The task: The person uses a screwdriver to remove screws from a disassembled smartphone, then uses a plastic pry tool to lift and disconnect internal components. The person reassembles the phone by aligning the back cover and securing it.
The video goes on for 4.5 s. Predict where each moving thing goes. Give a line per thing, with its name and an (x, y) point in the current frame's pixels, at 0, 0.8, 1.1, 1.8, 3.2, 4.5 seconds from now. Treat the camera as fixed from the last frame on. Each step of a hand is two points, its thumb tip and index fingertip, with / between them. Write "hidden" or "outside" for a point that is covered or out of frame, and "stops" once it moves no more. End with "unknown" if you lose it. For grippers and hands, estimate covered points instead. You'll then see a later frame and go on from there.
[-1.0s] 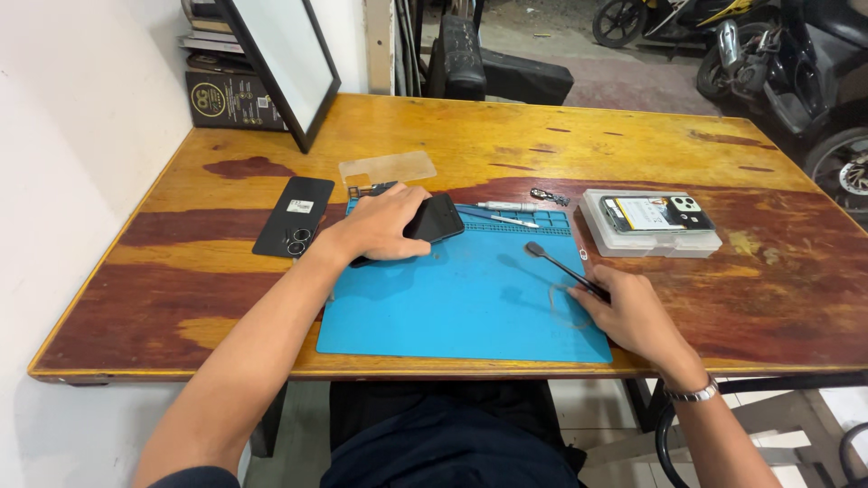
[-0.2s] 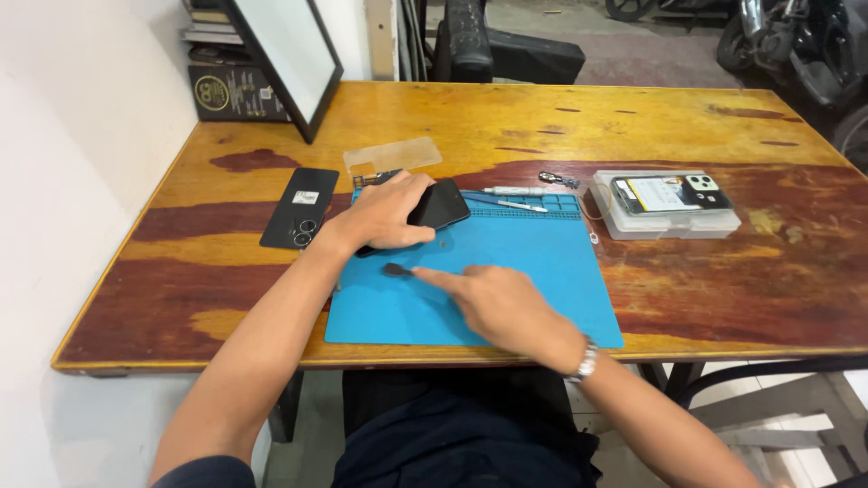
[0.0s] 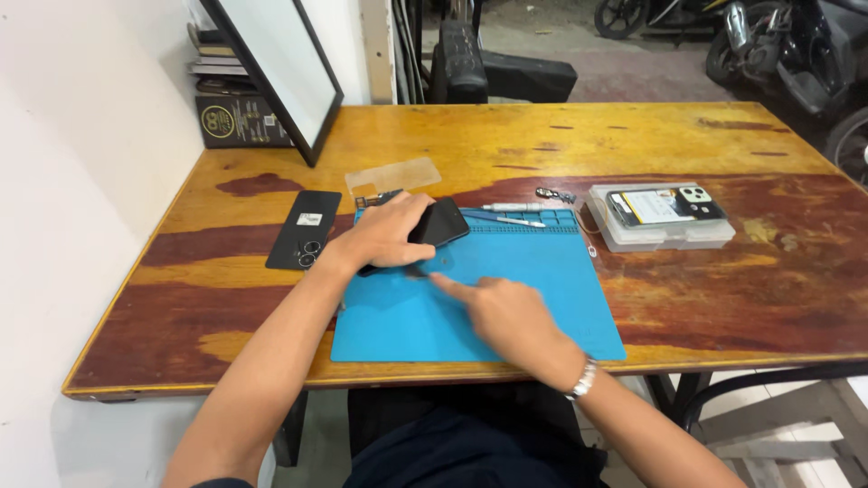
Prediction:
black disassembled smartphone: (423, 229) (425, 223) (422, 222) (328, 173) (407, 222) (406, 223)
black cleaning brush: (437, 281) (482, 254) (563, 249) (480, 235) (599, 245) (566, 194)
left hand: (429, 252)/(432, 203) (433, 253)/(431, 199) (429, 250)/(433, 190) (315, 158)/(349, 132) (429, 249)/(402, 209) (431, 252)/(408, 213)
right hand: (472, 303)/(436, 274) (515, 281)/(482, 245) (592, 271)/(567, 241) (514, 263)/(485, 229) (602, 267)/(601, 244) (566, 209)/(578, 196)

